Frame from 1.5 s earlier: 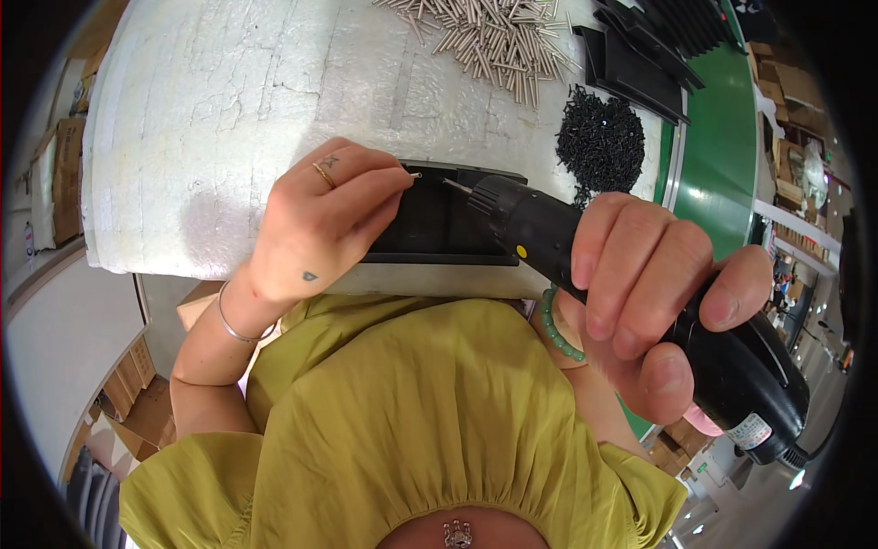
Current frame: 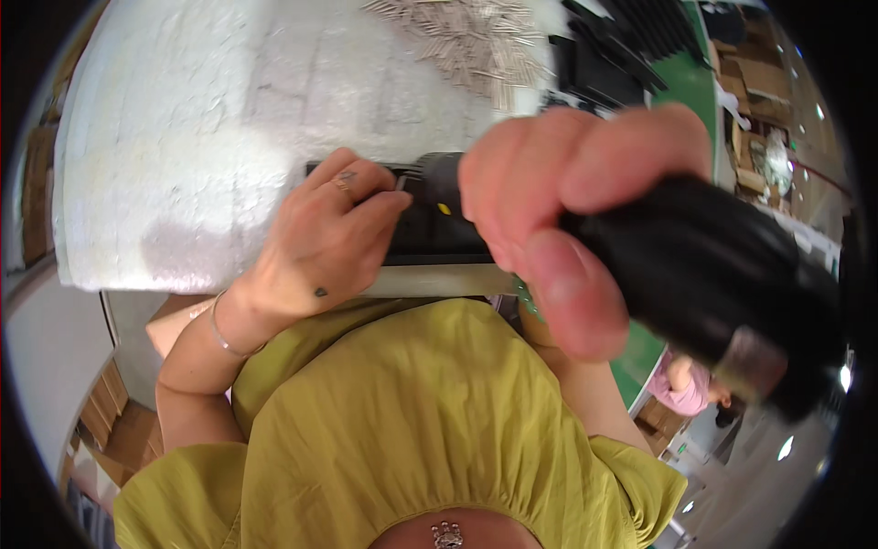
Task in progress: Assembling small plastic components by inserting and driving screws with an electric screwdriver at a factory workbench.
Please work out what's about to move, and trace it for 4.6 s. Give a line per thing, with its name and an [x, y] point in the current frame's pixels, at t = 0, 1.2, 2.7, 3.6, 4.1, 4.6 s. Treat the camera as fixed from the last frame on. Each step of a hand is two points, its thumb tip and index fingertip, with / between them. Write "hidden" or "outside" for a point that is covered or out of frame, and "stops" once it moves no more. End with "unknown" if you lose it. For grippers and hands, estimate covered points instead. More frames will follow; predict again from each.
black electric screwdriver: [624, 247] [682, 260] [703, 306] [651, 297] [630, 283] [620, 283]
black plastic panel: [405, 220] [433, 225] [409, 222] [413, 226] [412, 230] [414, 233]
silver metal pin: [401, 184] hidden [390, 204] hidden hidden hidden
left hand: [391, 216]/[412, 203] [457, 219]/[495, 188] [546, 142]/[557, 130] [398, 196]/[411, 187] [398, 196]/[409, 191] [405, 207]/[413, 198]
right hand: [539, 266]/[619, 156] [675, 250]/[702, 220] [710, 324]/[738, 301] [660, 349]/[716, 302] [621, 332]/[689, 273] [570, 320]/[646, 270]

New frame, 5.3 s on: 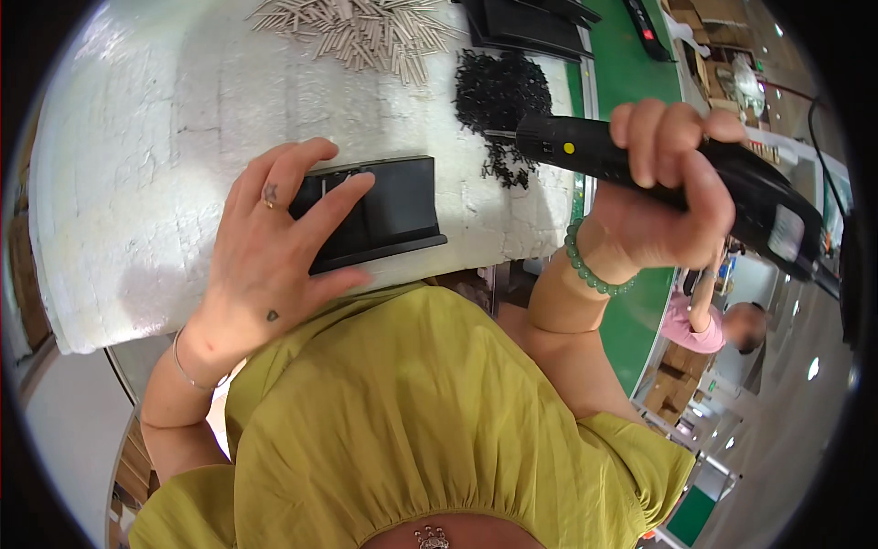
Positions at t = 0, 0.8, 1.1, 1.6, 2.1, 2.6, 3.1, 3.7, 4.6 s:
black electric screwdriver: [672, 174] [653, 193] [664, 210] [680, 245] [689, 217] [695, 231] [702, 247] [702, 265] [679, 244]
black plastic panel: [354, 217] [328, 217] [278, 181] [88, 190] stops
black plastic panel: hidden hidden hidden hidden outside outside outside outside [327, 220]
silver metal pin: hidden [305, 208] [188, 193] [71, 188] stops
silver metal pin: [336, 187] [327, 195] [200, 177] [74, 174] stops
left hand: [343, 248]/[351, 190] [306, 192]/[316, 150] [229, 227]/[246, 124] [385, 155]/[412, 118] [503, 132]/[514, 123] [522, 148]/[528, 140] [544, 121]/[573, 96] [533, 4]/outside [268, 64]/[287, 51]
right hand: [691, 171]/[719, 112] [650, 183]/[670, 142] [674, 206]/[697, 162] [704, 255]/[732, 218] [707, 226]/[734, 190] [721, 263]/[752, 228] [709, 280]/[740, 252] [702, 270]/[724, 247] [703, 261]/[732, 223]

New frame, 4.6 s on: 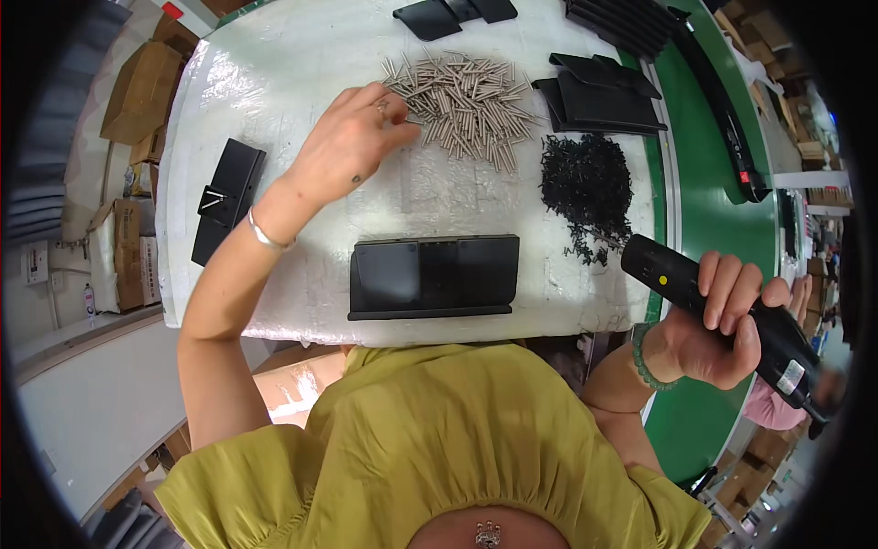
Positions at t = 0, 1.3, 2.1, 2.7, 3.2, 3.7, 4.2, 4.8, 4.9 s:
black electric screwdriver: [724, 314] [518, 277] [481, 287] [441, 262] [686, 222] [686, 262] [725, 278] [731, 283] [730, 284]
black plastic panel: [434, 276] [443, 284] [446, 287] [451, 285] [455, 275] [464, 273] [441, 280] stops
silver metal pin: hidden [420, 244] [419, 245] [425, 249] [427, 255] [428, 261] stops
left hand: [391, 141]/[406, 132] [416, 257]/[414, 250] [418, 261]/[416, 258] [431, 277]/[425, 277] [430, 305]/[435, 262] [459, 300]/[488, 237] [577, 225]/[578, 210] [591, 215]/[586, 200] [591, 215]/[583, 202]
right hand: [747, 331]/[775, 288] [535, 321]/[547, 246] [477, 347]/[502, 289] [424, 327]/[443, 265] [710, 231]/[723, 161] [686, 257]/[704, 216] [753, 288]/[779, 244] [760, 310]/[786, 267] [759, 317]/[786, 273]

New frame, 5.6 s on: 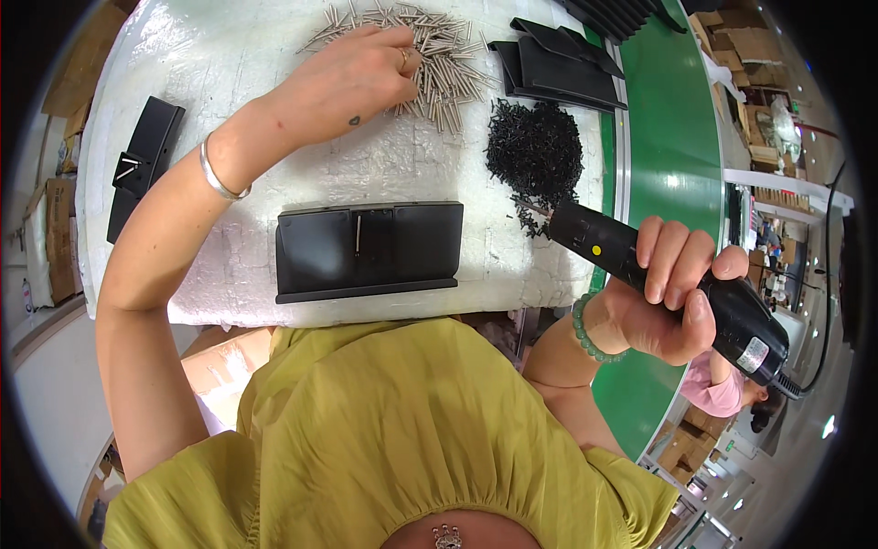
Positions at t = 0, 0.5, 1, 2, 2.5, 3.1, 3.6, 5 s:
black electric screwdriver: [672, 279] [659, 280] [539, 283] [468, 277] [631, 259] [656, 259] [659, 301] [662, 321]
black plastic panel: [368, 250] [368, 250] [377, 256] [384, 261] [390, 249] hidden hidden hidden
silver metal pin: hidden [382, 133] [380, 216] [386, 218] [379, 221] hidden hidden hidden
left hand: [387, 92]/[387, 93] [367, 137]/[384, 130] [355, 228]/[363, 221] [377, 236]/[372, 233] [383, 265]/[380, 249] [334, 223]/[338, 197] [449, 239]/[464, 199] [445, 101]/[436, 99]
right hand: [697, 308]/[725, 267] [692, 314]/[726, 270] [552, 350]/[608, 281] [432, 322]/[474, 251] [672, 291]/[700, 218] [667, 250]/[692, 203] [711, 360]/[749, 311] [678, 357]/[728, 306]

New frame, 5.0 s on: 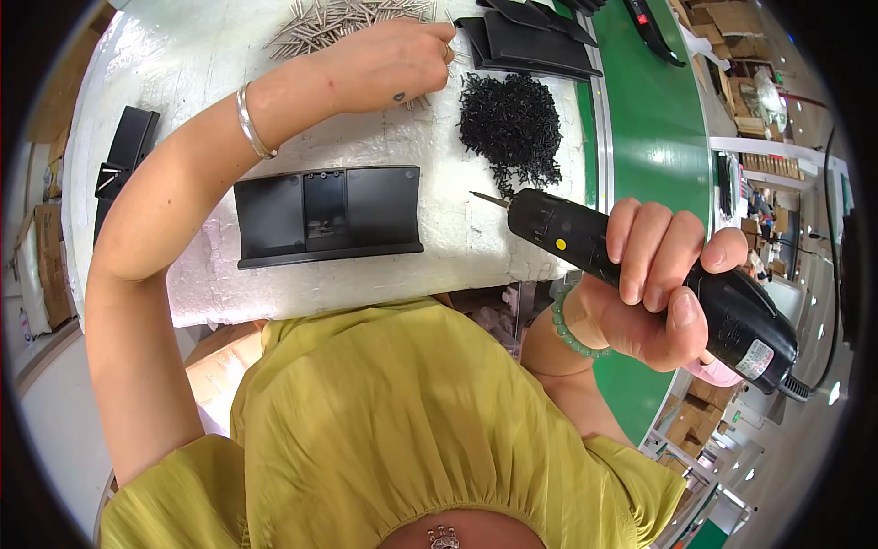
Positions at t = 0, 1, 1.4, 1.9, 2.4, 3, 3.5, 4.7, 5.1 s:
black electric screwdriver: [658, 274] [454, 175] [414, 171] [330, 184] [335, 142] [643, 185] [657, 176] [694, 224] [674, 245]
black plastic panel: [328, 215] [329, 222] [329, 222] [341, 220] [340, 221] [357, 228] stops
silver metal pin: hidden [311, 182] [306, 184] [319, 183] [313, 186] hidden hidden [350, 214] [350, 214]
left hand: [415, 79]/[406, 78] [295, 199]/[294, 193] [297, 199]/[293, 195] [312, 211]/[305, 208] [310, 210]/[304, 207] [351, 266]/[376, 190] [434, 185]/[454, 143] [524, 158]/[514, 132] [501, 183]/[498, 160]
right hand: [681, 313]/[729, 253] [479, 229]/[483, 96] [450, 217]/[429, 80] [322, 252]/[319, 136] [295, 201]/[287, 108] [652, 158]/[662, 128] [659, 160]/[668, 129] [732, 250]/[761, 209] [709, 281]/[733, 245]

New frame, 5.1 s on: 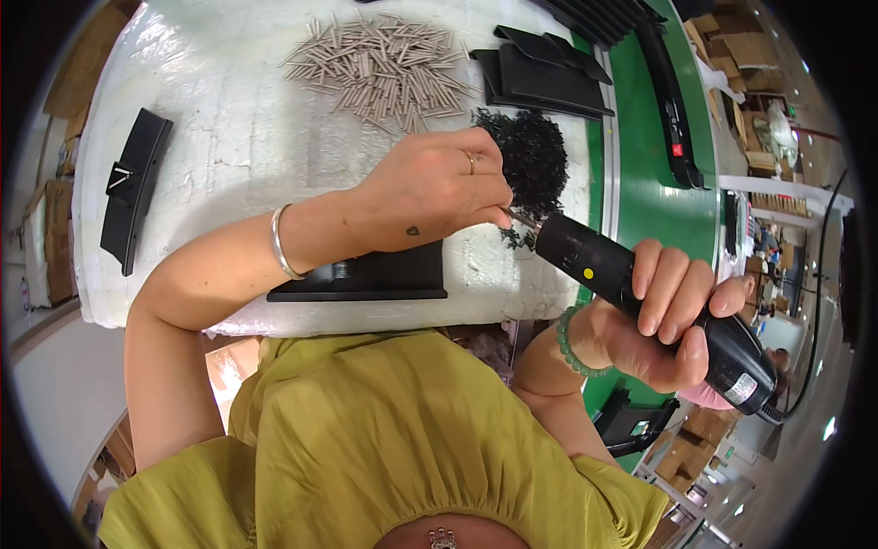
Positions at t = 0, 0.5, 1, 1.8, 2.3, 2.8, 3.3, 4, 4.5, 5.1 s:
black electric screwdriver: [661, 302] [639, 286] [537, 289] [410, 285] [422, 285] [680, 249] [627, 221] [609, 201] [616, 196] [661, 226]
black plastic panel: [359, 272] [359, 272] [360, 260] [353, 265] [366, 265] [219, 167] [118, 177] [129, 164] stops
black plastic panel: hidden [542, 49] [542, 49] [542, 49] [542, 49] [542, 49] [542, 49] [555, 56] [558, 71] [509, 11]
left hand: [498, 224]/[496, 200] [371, 134]/[374, 128] [338, 232]/[341, 223] [343, 236]/[343, 229] [353, 239]/[349, 234] [180, 237]/[244, 155] [151, 194]/[112, 160] [542, 67]/[534, 30] [553, 82]/[569, 45] [502, 53]/outside
right hand: [693, 340]/[722, 305] [672, 314]/[699, 267] [575, 363]/[624, 285] [384, 333]/[430, 256] [385, 286]/[421, 209] [734, 269]/[751, 231] [672, 231]/[687, 185] [580, 236]/[571, 184] [587, 229]/[579, 175] [628, 236]/[628, 187]

